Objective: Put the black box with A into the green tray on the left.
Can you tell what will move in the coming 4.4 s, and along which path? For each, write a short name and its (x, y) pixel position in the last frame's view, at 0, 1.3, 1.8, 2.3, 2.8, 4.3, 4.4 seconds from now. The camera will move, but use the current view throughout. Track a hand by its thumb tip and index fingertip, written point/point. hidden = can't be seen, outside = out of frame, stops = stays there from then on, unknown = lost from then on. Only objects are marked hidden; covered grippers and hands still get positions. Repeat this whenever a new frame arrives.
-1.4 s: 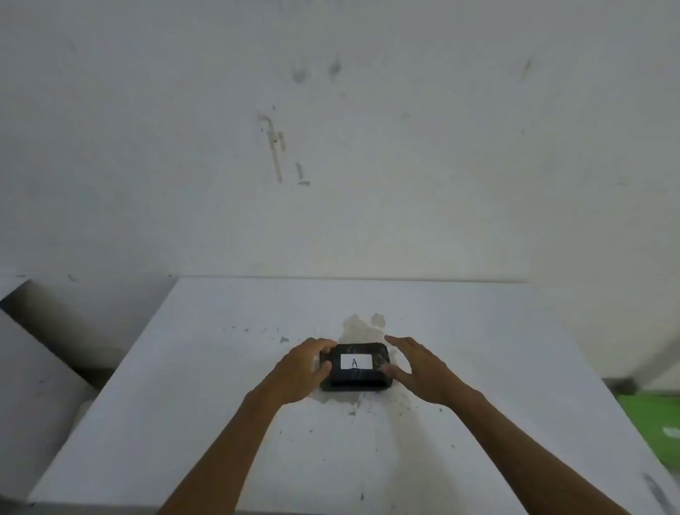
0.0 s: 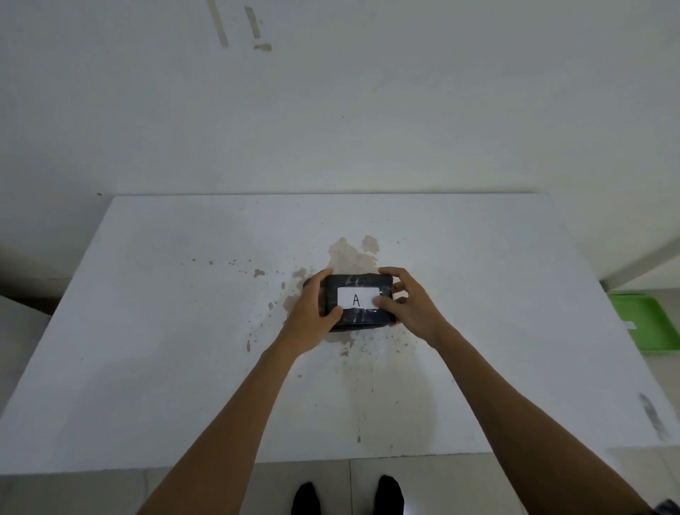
small black box labeled A: (358, 299) outside outside outside (663, 242) (507, 321) (507, 321)
left hand: (340, 305)/(332, 270) outside outside outside outside/(663, 219) (520, 326)/(509, 318) (527, 323)/(517, 318)
right hand: (375, 297)/(379, 272) outside outside outside outside (536, 319)/(533, 307) (546, 315)/(540, 304)

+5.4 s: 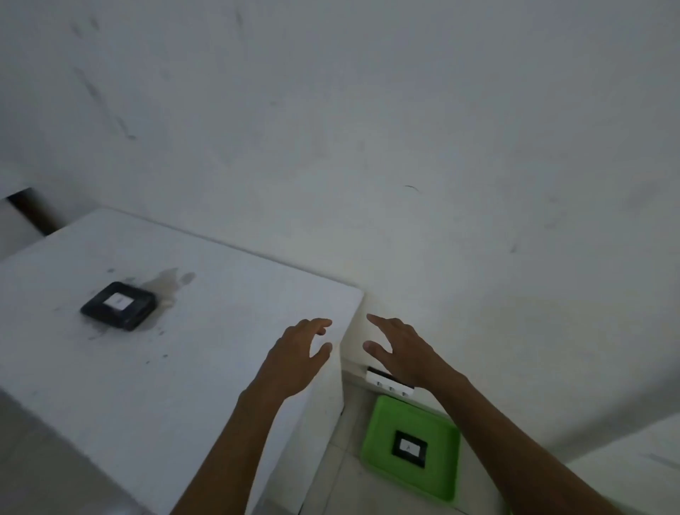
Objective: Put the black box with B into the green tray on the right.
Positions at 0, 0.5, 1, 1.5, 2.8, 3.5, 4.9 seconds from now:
larger black box labeled B: (119, 305) (119, 305) (119, 305) (119, 305) (108, 289) (156, 425) outside
left hand: (331, 342)/(329, 319) (113, 389)/(124, 359) (63, 348)/(75, 327) (83, 308)/(96, 294) (98, 273)/(109, 253) (142, 388)/(161, 356) outside
right hand: (367, 340)/(371, 313) (179, 386)/(204, 353) (99, 344)/(128, 320) (110, 311)/(142, 298) (119, 288)/(143, 279) (170, 450)/(206, 440) outside

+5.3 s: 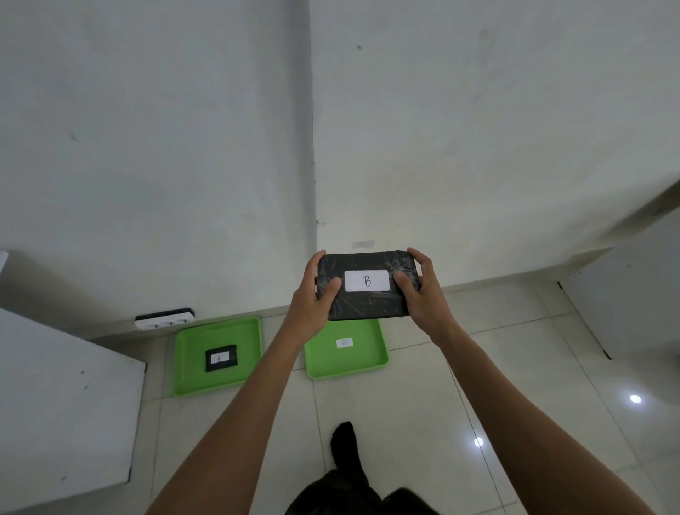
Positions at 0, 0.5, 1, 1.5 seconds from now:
larger black box labeled B: (367, 285) (357, 282) (347, 325) (343, 339)
left hand: (340, 277)/(326, 251) (336, 279)/(323, 262) (334, 324)/(323, 312) (331, 344)/(321, 331)
right hand: (398, 272)/(407, 251) (377, 273)/(382, 258) (361, 320)/(365, 308) (353, 337)/(359, 321)

